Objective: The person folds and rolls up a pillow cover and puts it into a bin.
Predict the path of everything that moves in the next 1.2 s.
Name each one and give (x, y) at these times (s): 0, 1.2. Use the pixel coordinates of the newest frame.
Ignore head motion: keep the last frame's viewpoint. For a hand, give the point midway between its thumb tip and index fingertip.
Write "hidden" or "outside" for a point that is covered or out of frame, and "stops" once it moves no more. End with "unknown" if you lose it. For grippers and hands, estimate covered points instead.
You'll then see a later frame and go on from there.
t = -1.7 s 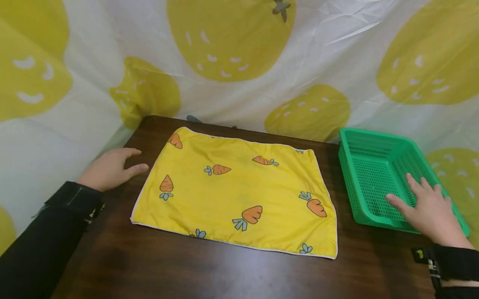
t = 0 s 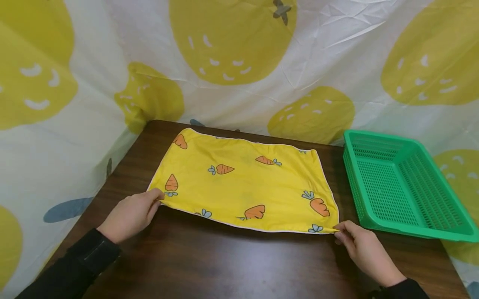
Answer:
yellow carrot-print pillow cover: (243, 186) (241, 208)
left hand: (165, 200) (140, 196)
right hand: (324, 227) (341, 242)

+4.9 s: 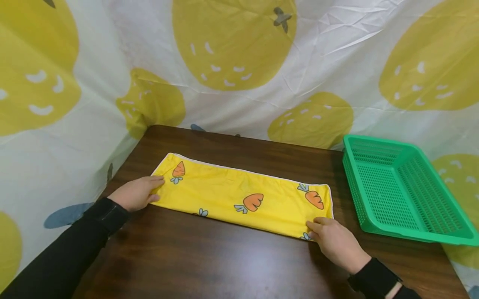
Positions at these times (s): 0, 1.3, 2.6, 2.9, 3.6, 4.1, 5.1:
yellow carrot-print pillow cover: (241, 196) (238, 180) (228, 165) (220, 167) (216, 180) (215, 186) (217, 188)
left hand: (165, 187) (167, 197) (175, 167) (166, 158) (164, 156) (196, 172) (261, 265)
right hand: (300, 223) (296, 188) (284, 191) (274, 196) (277, 217) (275, 213) (277, 219)

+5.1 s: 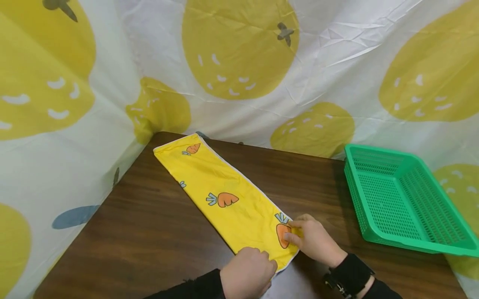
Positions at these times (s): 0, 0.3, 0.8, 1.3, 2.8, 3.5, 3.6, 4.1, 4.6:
left hand: (263, 271) (264, 272) (261, 260) (260, 264) (255, 259) (242, 262) (244, 260) (253, 266) (244, 259)
right hand: (279, 225) (280, 221) (284, 228) (282, 221) (283, 226) (278, 224) (278, 223) (276, 235) (276, 223)

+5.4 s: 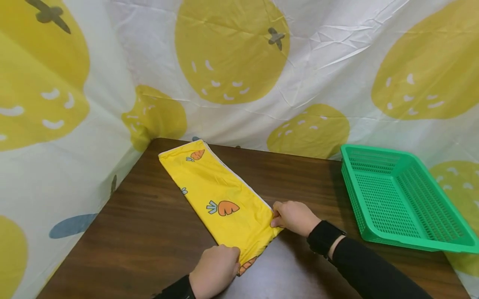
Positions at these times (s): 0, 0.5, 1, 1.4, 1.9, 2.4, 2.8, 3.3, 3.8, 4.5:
left hand: (234, 258) (243, 258) (246, 265) (244, 256) (243, 253) (241, 257) (245, 257) (237, 257) (242, 249) (243, 260)
right hand: (268, 216) (268, 215) (270, 226) (266, 227) (267, 225) (269, 218) (276, 220) (272, 215) stops

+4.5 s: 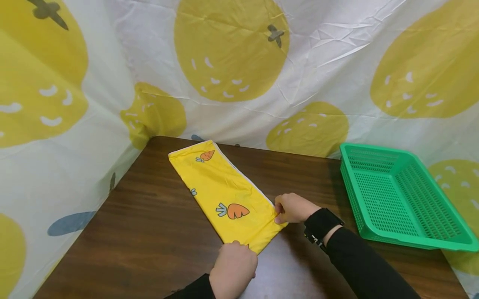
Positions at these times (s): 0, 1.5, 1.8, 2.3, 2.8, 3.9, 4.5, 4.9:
left hand: (242, 259) (240, 255) (237, 251) (236, 250) (230, 245) (238, 252) (235, 245) (234, 246)
right hand: (270, 213) (267, 217) (269, 215) (264, 210) (265, 210) (265, 215) (261, 208) (259, 207)

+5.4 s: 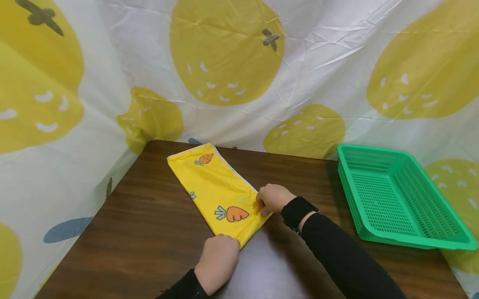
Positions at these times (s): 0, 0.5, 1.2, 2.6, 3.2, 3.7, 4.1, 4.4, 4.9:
left hand: (229, 246) (225, 240) (224, 244) (217, 232) (219, 232) (220, 230) (222, 230) (221, 230) (223, 233)

